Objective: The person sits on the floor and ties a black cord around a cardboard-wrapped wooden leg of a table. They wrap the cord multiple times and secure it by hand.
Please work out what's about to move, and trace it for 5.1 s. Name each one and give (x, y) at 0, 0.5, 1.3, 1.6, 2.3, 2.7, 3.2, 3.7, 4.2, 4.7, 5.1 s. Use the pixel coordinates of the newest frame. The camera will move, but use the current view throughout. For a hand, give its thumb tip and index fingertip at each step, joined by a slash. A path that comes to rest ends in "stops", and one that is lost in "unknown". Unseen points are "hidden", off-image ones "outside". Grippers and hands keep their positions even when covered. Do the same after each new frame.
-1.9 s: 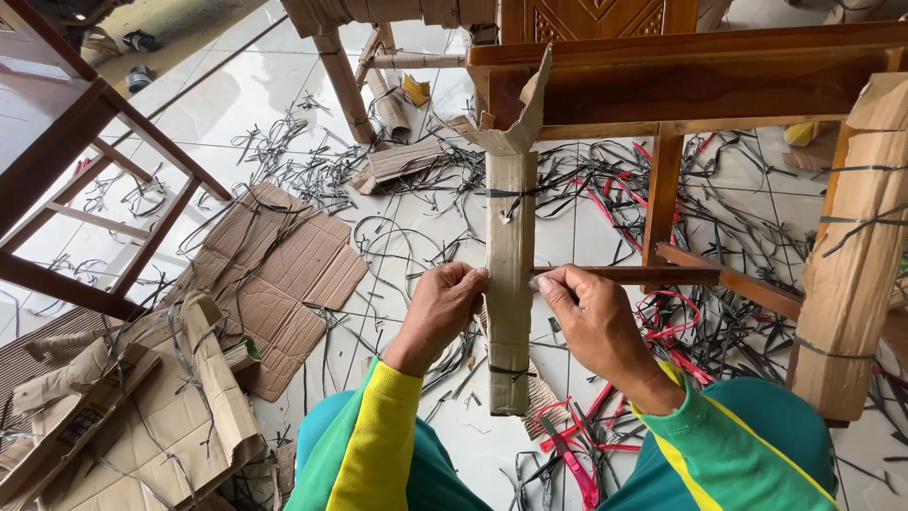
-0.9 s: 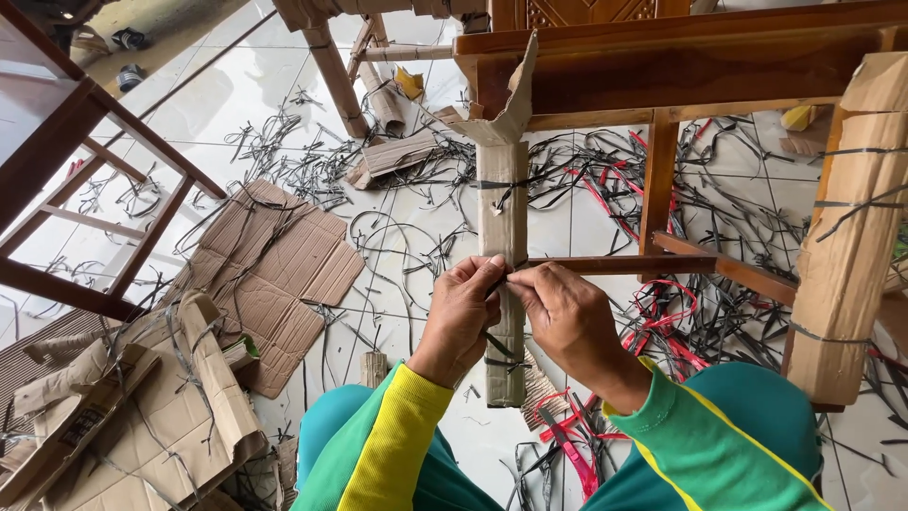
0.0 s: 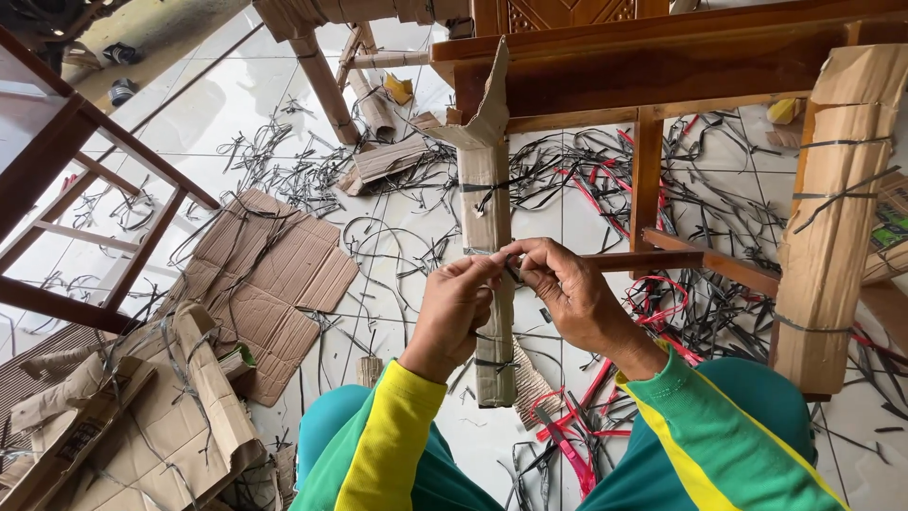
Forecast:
left hand: (499, 258)/(501, 272) (506, 253)/(512, 256) (506, 261)/(503, 260) (505, 263)/(497, 263) (505, 262)/(496, 266) (506, 269)/(500, 274) (528, 275)/(524, 285) (472, 238)/(484, 253) (470, 240)/(477, 259) (491, 252)/(493, 262) (468, 246)/(475, 260)
right hand: (522, 267)/(523, 278) (522, 257)/(507, 232) (507, 277)/(514, 279) (506, 266)/(510, 266) (522, 248)/(513, 247) (516, 241)/(522, 254) (503, 243)/(508, 250) (528, 226)/(524, 239) (539, 226)/(542, 240) (528, 226)/(530, 240) (541, 221)/(541, 235)

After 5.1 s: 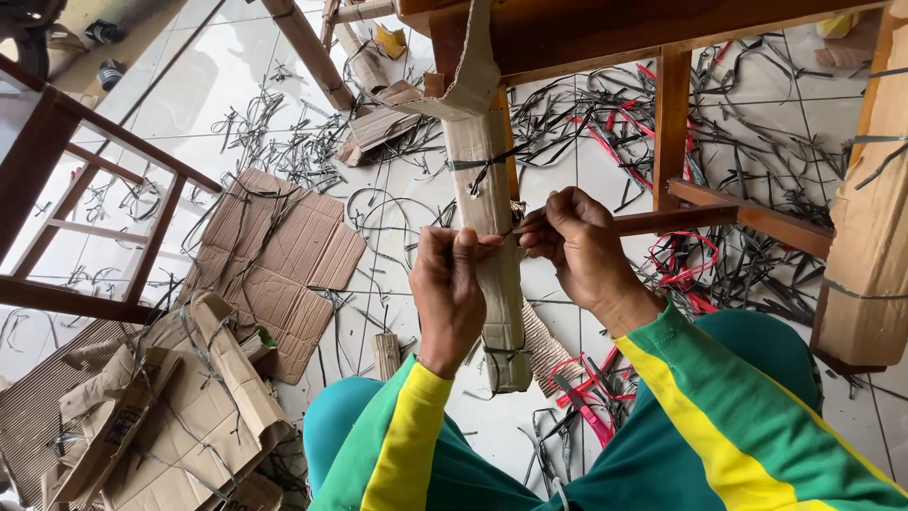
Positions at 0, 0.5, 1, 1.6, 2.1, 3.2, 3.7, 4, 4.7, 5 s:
black tying cord: (511, 231) (508, 232) (527, 202) (530, 219) (527, 233) (529, 257) (522, 245) (523, 248) (513, 239) (513, 243)
left hand: (465, 233)/(475, 246) (498, 227)/(487, 234) (563, 218)/(535, 157) (508, 234)/(512, 230) (566, 268)/(571, 265) (522, 231)/(519, 231) (508, 232)/(511, 226) (509, 240)/(517, 235) (506, 241)/(496, 235) (500, 240)/(494, 232)
right hand: (548, 193)/(549, 208) (536, 207)/(536, 222) (516, 218)/(518, 227) (538, 206)/(539, 219) (547, 206)/(543, 215) (525, 227)/(519, 228) (523, 251)/(519, 247) (531, 230)/(528, 226) (518, 238)/(510, 227) (524, 235)/(512, 232)

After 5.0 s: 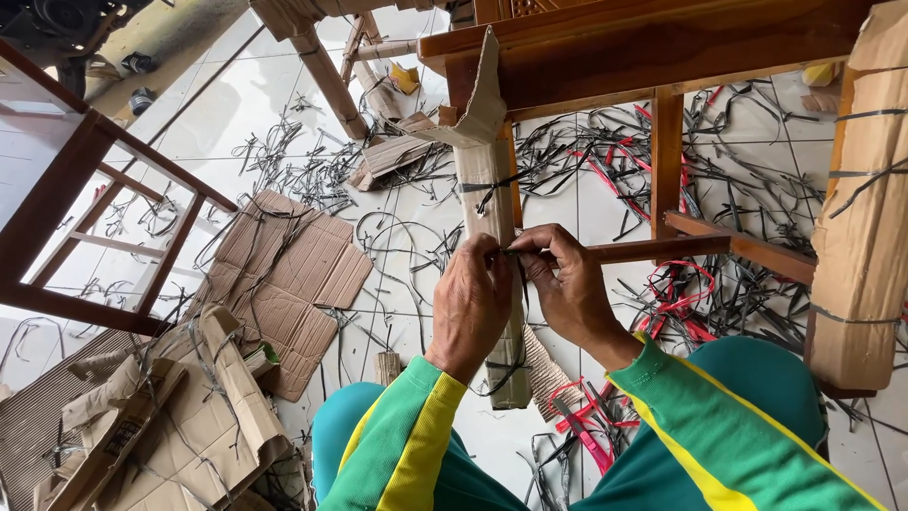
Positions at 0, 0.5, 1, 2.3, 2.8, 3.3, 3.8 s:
black tying cord: (512, 255) (516, 256) (512, 254) (524, 292) (513, 271) (507, 261) (506, 261)
red utility knife: (586, 436) (586, 436) (586, 436) (586, 436) (592, 445) (587, 432) (576, 311)
left hand: (500, 253)/(495, 245) (499, 258)/(510, 249) (480, 260)/(488, 262) (511, 273)/(514, 266) (513, 276)/(518, 275) (497, 273)/(508, 273) (490, 273)/(488, 284)
right hand: (523, 249)/(511, 246) (524, 247)/(528, 212) (527, 247)/(526, 247) (551, 343)/(549, 357) (597, 437)/(594, 438) (582, 448)/(589, 437) (574, 338)/(587, 330)

